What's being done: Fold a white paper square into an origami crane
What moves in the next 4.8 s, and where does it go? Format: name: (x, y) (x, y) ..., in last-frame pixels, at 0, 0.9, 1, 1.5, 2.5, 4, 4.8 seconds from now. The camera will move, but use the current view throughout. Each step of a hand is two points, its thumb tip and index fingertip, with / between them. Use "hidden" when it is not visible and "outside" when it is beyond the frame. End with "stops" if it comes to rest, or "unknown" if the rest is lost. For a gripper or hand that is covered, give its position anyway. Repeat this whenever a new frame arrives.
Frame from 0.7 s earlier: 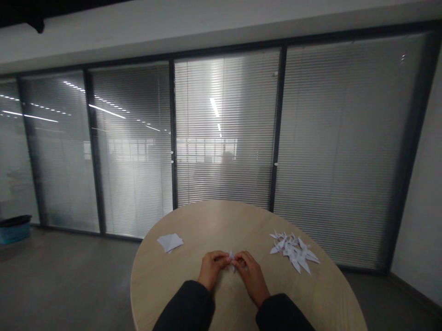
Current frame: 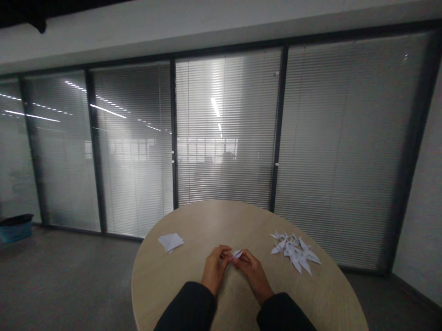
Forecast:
white folded origami paper: (235, 255) (235, 255) (235, 255) (234, 258) (235, 262) (228, 263) (228, 265)
left hand: (230, 258)/(232, 251) (229, 257)/(229, 245) (230, 257)/(230, 247) (230, 258)/(232, 258) (238, 265)/(233, 255) (234, 259)/(230, 256) (231, 252)/(226, 258)
right hand: (234, 258)/(234, 257) (234, 257)/(235, 257) (234, 258)/(234, 257) (233, 258)/(232, 260) (236, 257)/(237, 262) (228, 265)/(229, 272) (227, 264)/(227, 273)

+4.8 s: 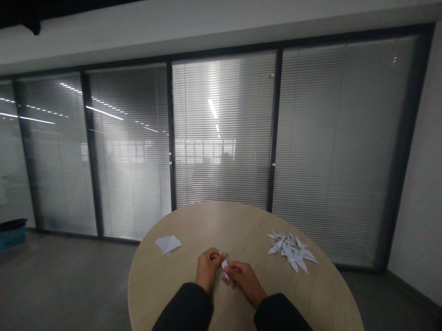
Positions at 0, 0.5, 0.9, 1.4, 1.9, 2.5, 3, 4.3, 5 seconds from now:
white folded origami paper: (225, 267) (224, 266) (223, 266) (223, 267) (227, 259) (225, 258) (225, 257) (233, 261) (232, 261)
left hand: (228, 253)/(223, 259) (224, 248)/(222, 260) (222, 246)/(221, 260) (222, 247)/(220, 262) (230, 255)/(229, 259) (227, 251)/(225, 258) (226, 251)/(225, 255) (235, 266)/(229, 253) (233, 265)/(229, 251)
right hand: (224, 266)/(224, 275) (224, 267)/(222, 275) (223, 268)/(222, 276) (222, 269)/(221, 276) (226, 263)/(226, 269) (225, 265)/(226, 273) (225, 265)/(229, 275) (233, 263)/(234, 257) (231, 261)/(230, 259)

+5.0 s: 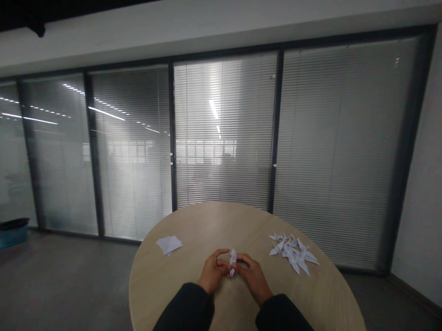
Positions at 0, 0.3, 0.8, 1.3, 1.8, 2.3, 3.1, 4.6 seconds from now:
white folded origami paper: (233, 262) (234, 262) (231, 262) (228, 259) (226, 255) (226, 254) (235, 262) (230, 258)
left hand: (235, 266)/(230, 252) (235, 266)/(230, 252) (232, 262)/(228, 249) (228, 260)/(225, 248) (230, 263)/(224, 245) (230, 261)/(224, 245) (237, 274)/(231, 249) (234, 265)/(231, 262)
right hand: (232, 262)/(232, 259) (234, 262)/(232, 262) (235, 260)/(229, 258) (234, 265)/(225, 256) (237, 271)/(222, 253) (237, 273)/(224, 251) (234, 260)/(238, 254) (230, 261)/(228, 254)

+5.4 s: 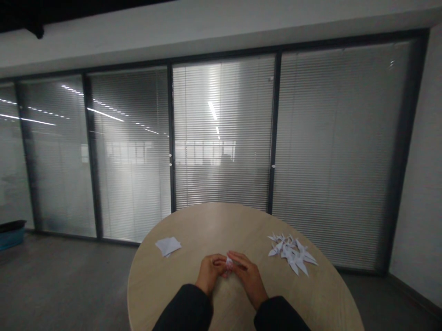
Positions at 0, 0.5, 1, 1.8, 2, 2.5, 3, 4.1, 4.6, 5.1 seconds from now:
left hand: (233, 265)/(230, 264) (234, 269)/(232, 267) (233, 271)/(232, 270) (232, 268)/(227, 264) (232, 268)/(230, 263) (234, 264)/(233, 272) (233, 267)/(231, 276) (237, 276)/(232, 260) (229, 264)/(228, 259) (227, 264)/(228, 261)
right hand: (229, 262)/(227, 255) (231, 262)/(225, 258) (230, 264)/(223, 264) (232, 266)/(225, 269) (232, 265)/(225, 268) (234, 261)/(230, 263) stops

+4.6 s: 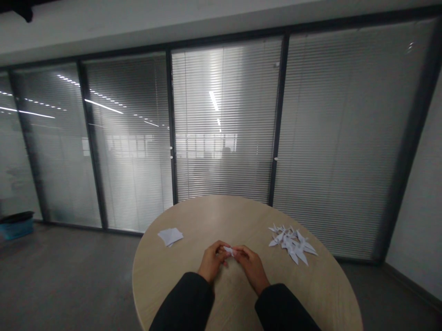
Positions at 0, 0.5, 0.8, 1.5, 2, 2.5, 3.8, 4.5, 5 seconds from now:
white folded origami paper: (230, 251) (228, 252) (230, 251) (232, 252) (230, 251) (231, 252) (230, 254) (231, 257) (233, 260)
left hand: (230, 253)/(230, 248) (229, 254)/(230, 251) (235, 255)/(232, 251) (237, 267)/(231, 248) (231, 251)/(228, 252) (231, 252)/(231, 249) (232, 251)/(226, 246) (233, 256)/(226, 247) (235, 258)/(230, 249)

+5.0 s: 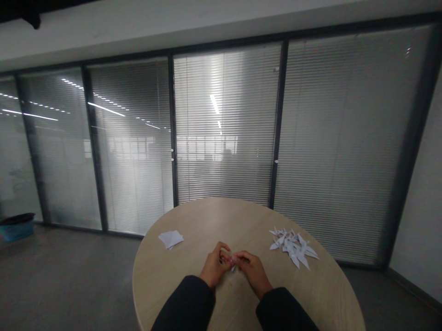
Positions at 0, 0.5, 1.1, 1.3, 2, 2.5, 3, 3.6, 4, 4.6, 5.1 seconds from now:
white folded origami paper: (233, 263) (230, 260) (232, 261) (231, 261) (233, 259) (230, 255) (231, 254) stops
left hand: (235, 261)/(230, 252) (233, 262)/(233, 264) (235, 258)/(234, 264) (234, 257)/(231, 264) (232, 255)/(230, 261) (229, 251)/(224, 249) (230, 250)/(227, 253) (232, 250)/(233, 256) (230, 249)/(230, 254) (225, 245)/(225, 249) (226, 246)/(225, 252)
right hand: (232, 256)/(231, 259) (232, 256)/(232, 256) (233, 255)/(233, 259) (232, 256)/(231, 260) (234, 253)/(234, 259) (234, 254)/(230, 258) (234, 252)/(232, 260) (235, 251)/(233, 258) stops

